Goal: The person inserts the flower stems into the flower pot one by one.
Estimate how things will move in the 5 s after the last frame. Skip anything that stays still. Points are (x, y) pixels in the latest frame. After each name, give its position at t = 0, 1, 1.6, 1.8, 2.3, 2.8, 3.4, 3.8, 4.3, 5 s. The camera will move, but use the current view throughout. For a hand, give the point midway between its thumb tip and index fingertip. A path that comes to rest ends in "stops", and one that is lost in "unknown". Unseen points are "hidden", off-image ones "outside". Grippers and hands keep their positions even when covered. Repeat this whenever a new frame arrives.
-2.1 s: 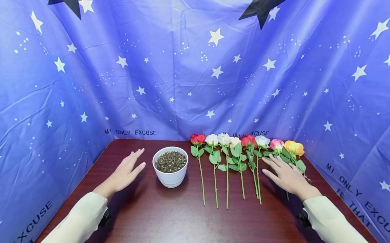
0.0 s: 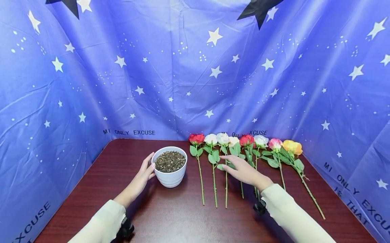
red rose with stem: (199, 159) (199, 159) (199, 159) (198, 159) (197, 159) (196, 156) (197, 147) (195, 138) (196, 121) (181, 106)
right hand: (223, 162) (205, 167) (202, 171) (201, 171) (201, 174) (200, 173) (201, 165) (200, 156) (198, 143) (182, 127)

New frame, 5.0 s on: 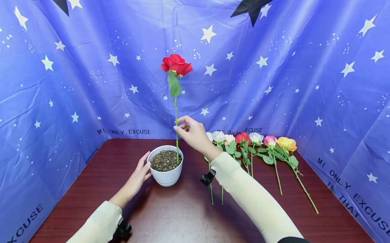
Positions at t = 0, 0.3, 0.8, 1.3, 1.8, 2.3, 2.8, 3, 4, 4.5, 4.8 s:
red rose with stem: (175, 104) (169, 101) (164, 105) (161, 111) (156, 115) (157, 117) (160, 121) (156, 122) (153, 123) (156, 123) (156, 122)
right hand: (177, 126) (170, 124) (164, 124) (161, 129) (158, 133) (158, 136) (160, 138) (159, 139) (156, 141) (158, 143) (159, 143)

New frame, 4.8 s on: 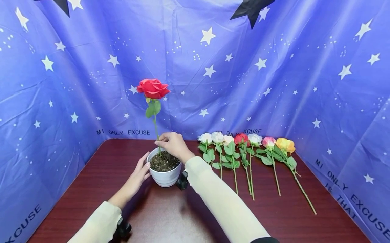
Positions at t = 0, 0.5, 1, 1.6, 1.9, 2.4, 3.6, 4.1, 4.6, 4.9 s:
right hand: (158, 144) (156, 143) (159, 143) (156, 142) (156, 141) (157, 142) (157, 143) (157, 142) (163, 140) (170, 142)

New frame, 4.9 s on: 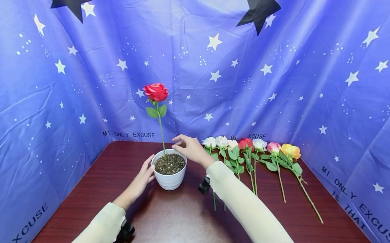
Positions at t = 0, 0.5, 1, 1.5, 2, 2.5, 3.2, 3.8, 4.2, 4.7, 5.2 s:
white rose with stem: (211, 150) (211, 150) (211, 150) (211, 150) (211, 150) (212, 169) (212, 168) (210, 161) (211, 148) (209, 137) (204, 125)
right hand: (174, 145) (186, 149) (201, 158) (211, 170) (214, 177) (212, 180) (211, 178) (210, 173) (210, 166) (209, 157) (203, 146)

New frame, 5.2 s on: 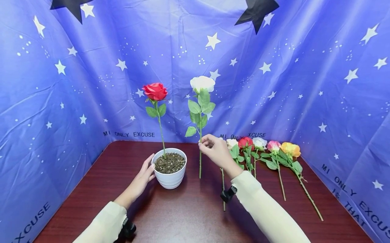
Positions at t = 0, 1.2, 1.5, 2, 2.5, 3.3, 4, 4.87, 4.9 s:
white rose with stem: (200, 123) (186, 106) (180, 111) (176, 115) (173, 116) (168, 118) (167, 122) (172, 121) (172, 122)
right hand: (202, 145) (184, 125) (179, 128) (175, 130) (173, 131) (170, 135) (170, 140) stops

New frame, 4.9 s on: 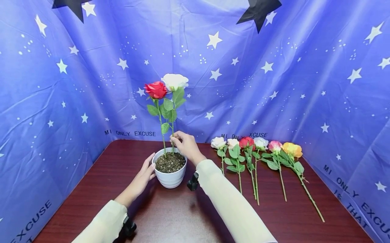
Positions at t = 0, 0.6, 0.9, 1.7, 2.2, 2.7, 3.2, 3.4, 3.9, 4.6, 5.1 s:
right hand: (173, 139) (173, 142) (173, 142) (172, 141) (172, 141) (175, 141) (180, 144) (185, 145) (203, 155) (223, 165) (225, 171)

